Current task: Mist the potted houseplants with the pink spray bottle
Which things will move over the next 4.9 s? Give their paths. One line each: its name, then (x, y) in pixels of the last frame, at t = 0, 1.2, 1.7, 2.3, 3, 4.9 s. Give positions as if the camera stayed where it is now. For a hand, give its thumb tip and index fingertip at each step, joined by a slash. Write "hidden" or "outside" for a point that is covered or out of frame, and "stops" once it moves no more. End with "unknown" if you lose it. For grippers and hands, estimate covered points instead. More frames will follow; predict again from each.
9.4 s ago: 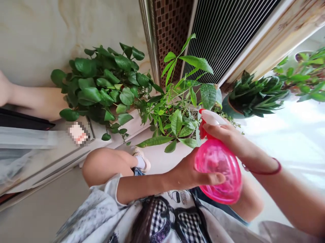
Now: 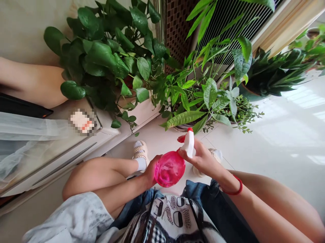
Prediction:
pink spray bottle: (173, 165) (164, 150) (164, 150) (194, 159) (218, 168) (204, 184)
left hand: (164, 153)/(172, 157) (155, 141)/(164, 141) (157, 140)/(166, 144) (180, 146)/(189, 150) (201, 152)/(211, 157) (194, 167)/(205, 175)
right hand: (177, 150)/(179, 145) (164, 131)/(167, 124) (162, 127)/(168, 126) (207, 139)/(203, 132) (237, 139)/(227, 139) (212, 162)/(209, 162)

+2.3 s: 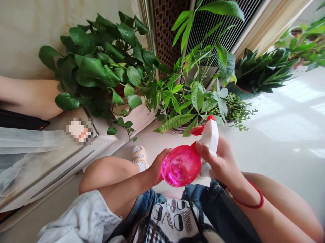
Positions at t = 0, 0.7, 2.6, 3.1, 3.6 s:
pink spray bottle: (185, 161) (210, 169) (198, 186) (186, 195) (180, 202)
left hand: (173, 148)/(183, 152) (194, 154)/(204, 158) (189, 169)/(200, 176) (181, 178)/(184, 186) (177, 185)/(177, 191)
right hand: (193, 141)/(192, 134) (223, 139)/(215, 139) (202, 163)/(200, 163) (191, 177)/(190, 173) (184, 184)/(183, 179)

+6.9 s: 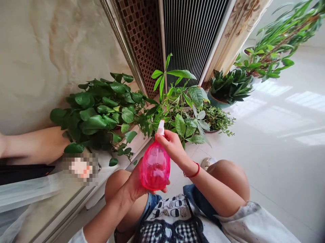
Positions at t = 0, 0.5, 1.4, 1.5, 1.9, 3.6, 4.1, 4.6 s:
pink spray bottle: (155, 163) (154, 169) (173, 179) (179, 178) (194, 182) (172, 170) (165, 176) (163, 181)
left hand: (150, 158)/(168, 171) (151, 162)/(162, 180) (164, 168)/(185, 185) (167, 164)/(190, 184) (179, 168)/(207, 191) unknown
right hand: (155, 133)/(161, 141) (157, 140)/(160, 147) (176, 149)/(177, 157) (182, 148)/(180, 155) (197, 152)/(192, 155) (170, 143)/(171, 149) (163, 152)/(164, 156) (161, 156)/(163, 158)

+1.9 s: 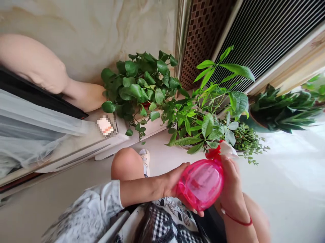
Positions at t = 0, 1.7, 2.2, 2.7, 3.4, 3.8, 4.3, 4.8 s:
pink spray bottle: (203, 180) (183, 160) (173, 164) (170, 166) (177, 164) (179, 160) (191, 170) (200, 183)
right hand: (220, 155)/(210, 157) (193, 135)/(189, 142) (181, 141)/(179, 146) (178, 143)/(178, 147) (187, 141)/(187, 144) (187, 135)/(188, 139) (206, 145)/(203, 147) (215, 161)/(210, 160)

